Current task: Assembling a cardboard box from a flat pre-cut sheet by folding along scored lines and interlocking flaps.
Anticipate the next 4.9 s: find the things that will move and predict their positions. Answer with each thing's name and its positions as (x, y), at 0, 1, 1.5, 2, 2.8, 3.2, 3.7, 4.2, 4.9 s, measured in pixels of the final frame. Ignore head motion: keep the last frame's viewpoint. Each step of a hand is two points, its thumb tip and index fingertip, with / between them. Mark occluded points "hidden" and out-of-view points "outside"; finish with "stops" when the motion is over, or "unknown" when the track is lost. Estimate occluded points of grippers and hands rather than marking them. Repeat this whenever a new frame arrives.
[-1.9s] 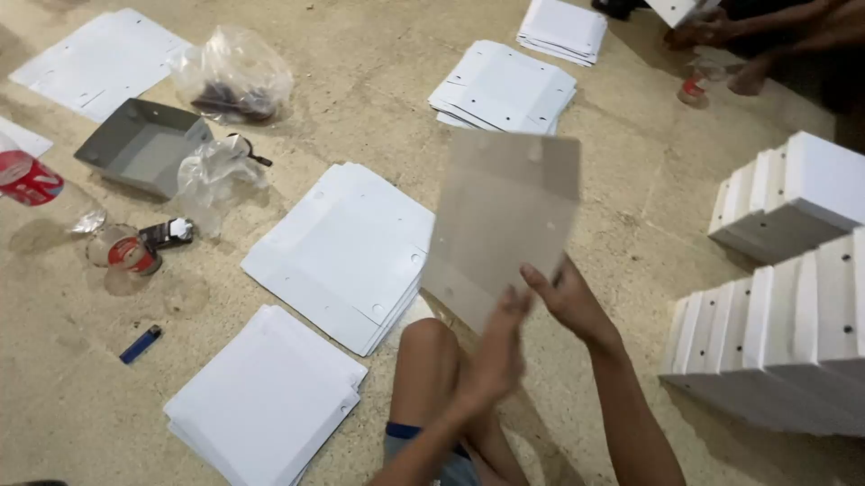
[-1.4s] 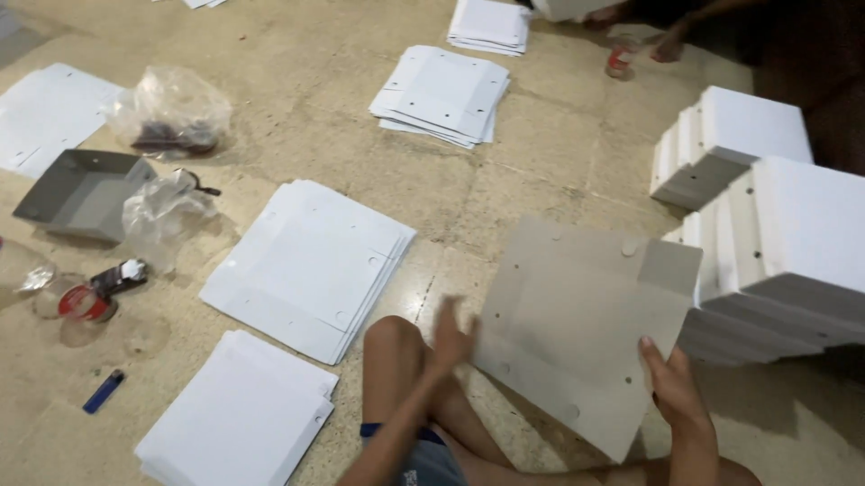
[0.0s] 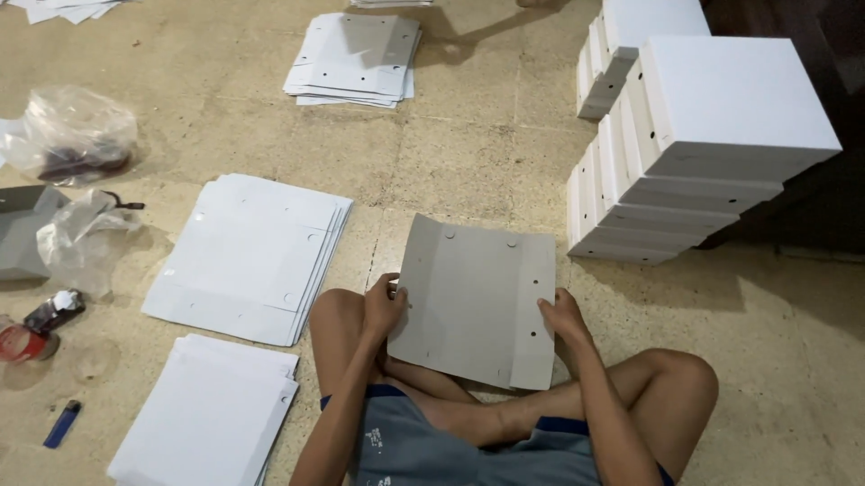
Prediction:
grey pre-cut cardboard box sheet: (473, 305) (488, 275) (464, 271) (464, 271) (463, 266) (459, 262) stops
left hand: (404, 291)/(398, 278) (422, 302)/(392, 277) (393, 289)/(386, 265) (398, 290)/(389, 263) (496, 327)/(495, 327) (491, 312)/(484, 320) (490, 314)/(486, 314) (486, 315)/(485, 314) (493, 332)/(496, 315)
right hand: (536, 300)/(555, 291) (531, 315)/(534, 319) (519, 315)/(541, 322) (505, 315)/(516, 298) (521, 298)/(517, 306) (521, 303)/(518, 307) (504, 305)/(505, 308) (498, 311)/(497, 319) (506, 309)/(502, 316)

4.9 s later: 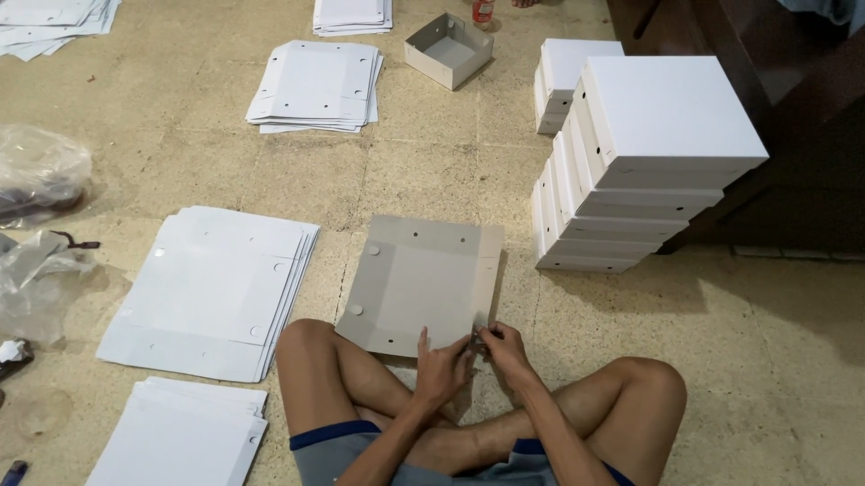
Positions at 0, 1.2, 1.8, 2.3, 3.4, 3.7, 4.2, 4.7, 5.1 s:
grey pre-cut cardboard box sheet: (426, 288) (423, 288) (423, 290) (420, 291) (433, 307) stops
left hand: (466, 355)/(469, 337) (466, 348)/(467, 335) (465, 346)/(468, 335) (464, 349)/(465, 333) (481, 376)/(480, 369) (484, 362)/(480, 350) (523, 249)/(512, 237) (493, 256)/(493, 248) (486, 293)/(491, 282)
right hand: (479, 331)/(476, 338) (473, 337)/(473, 344) (473, 337)/(468, 343) (473, 335)/(471, 340) (485, 344)/(491, 354) (494, 315)/(503, 316) (508, 298)/(510, 296) stops

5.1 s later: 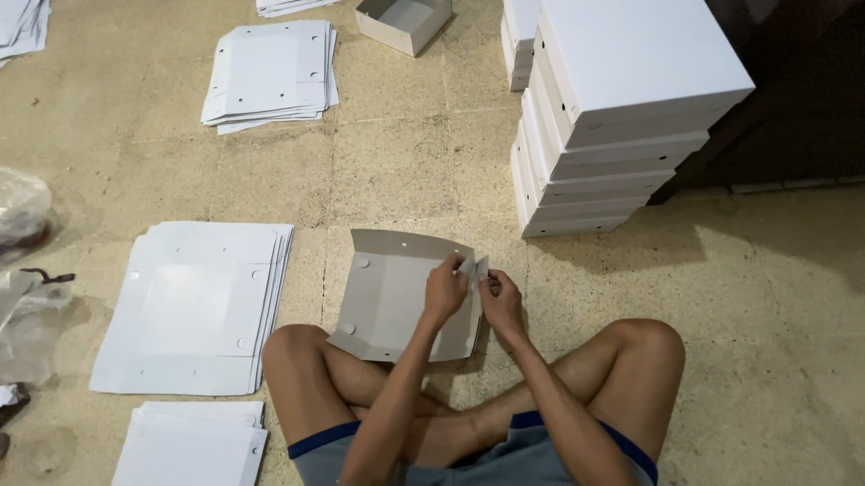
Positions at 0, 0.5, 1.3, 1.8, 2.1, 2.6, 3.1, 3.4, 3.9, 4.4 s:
grey pre-cut cardboard box sheet: (406, 300) (405, 302) (405, 301) (408, 297) (411, 292) (412, 283) (414, 288) (421, 296) (437, 307) (435, 314)
left hand: (460, 275)/(464, 263) (465, 286)/(473, 281) (471, 285)/(474, 270) (476, 286)/(478, 267) (485, 279)/(484, 261) (486, 281)/(487, 277) (483, 302)/(479, 307) (472, 344)/(470, 346) (448, 381)/(450, 376) (383, 261)/(384, 247)
right hand: (485, 279)/(484, 277) (488, 275)/(481, 284) (486, 275)/(478, 289) (482, 271)/(479, 283) (500, 269)/(483, 288) (497, 269)/(486, 275) (495, 266)/(500, 262) (483, 278)/(493, 267) (495, 283)/(501, 262) (492, 283)/(501, 265)

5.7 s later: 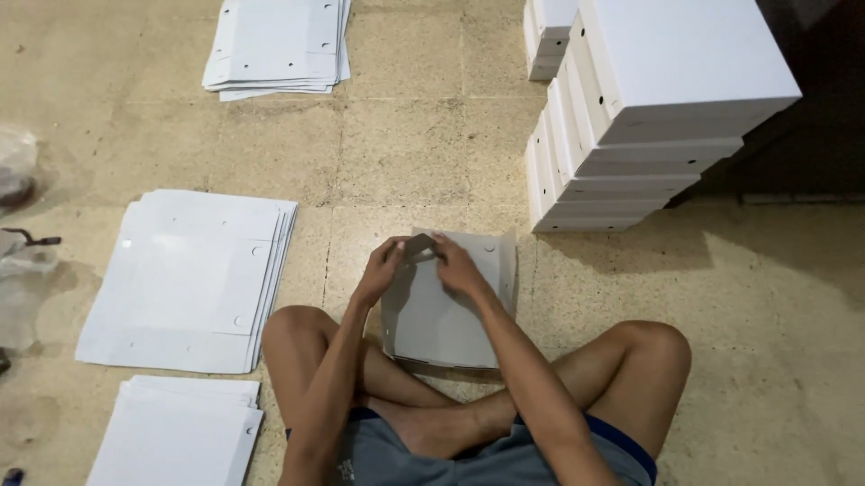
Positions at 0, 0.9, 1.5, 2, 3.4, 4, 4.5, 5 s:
left hand: (400, 244)/(411, 239) (454, 280)/(451, 244) (454, 288)/(464, 243) (458, 283)/(480, 248) (411, 240)/(418, 247) (411, 246)/(420, 249) (417, 251)/(418, 248) (420, 250)/(417, 246)
right hand: (439, 263)/(429, 244) (463, 261)/(445, 232) (515, 270)/(532, 249) (510, 261)/(503, 270) (499, 264)/(494, 276) (494, 266)/(493, 277) (493, 267)/(494, 285) (493, 266)/(502, 267)

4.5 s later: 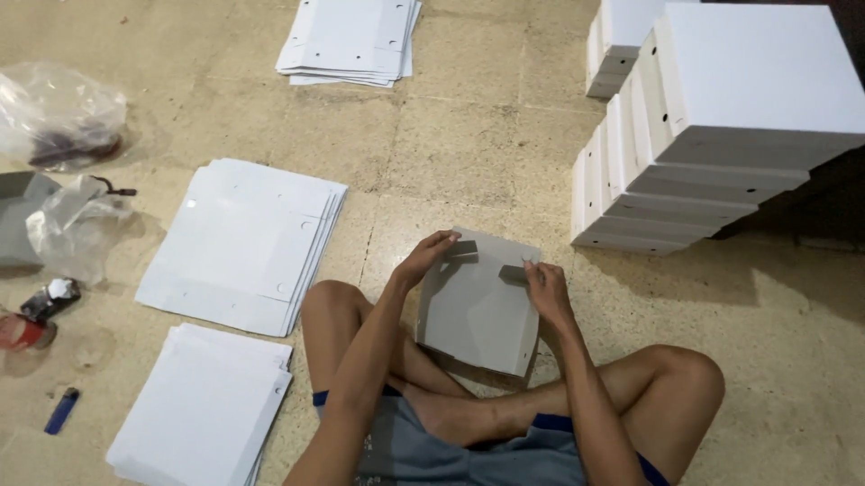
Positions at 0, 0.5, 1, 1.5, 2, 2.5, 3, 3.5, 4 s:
grey pre-cut cardboard box sheet: (478, 311) (480, 309) (481, 309) (482, 309) (475, 297) (470, 263) (466, 250) (461, 243) (462, 255)
left hand: (457, 236)/(458, 235) (460, 235)/(457, 232) (465, 240)/(460, 247) (465, 243)/(455, 248) (474, 225)/(472, 224) (511, 218)/(511, 214) (518, 216)/(516, 209) (512, 226)/(500, 219) (509, 312)/(509, 307)
right hand: (529, 261)/(527, 280) (530, 259)/(537, 263) (533, 260)/(533, 262) (532, 260)/(537, 274) (530, 264)/(533, 275) (522, 273)/(529, 283) (514, 274)/(519, 287) (512, 272)/(517, 262) (505, 281)/(513, 276)

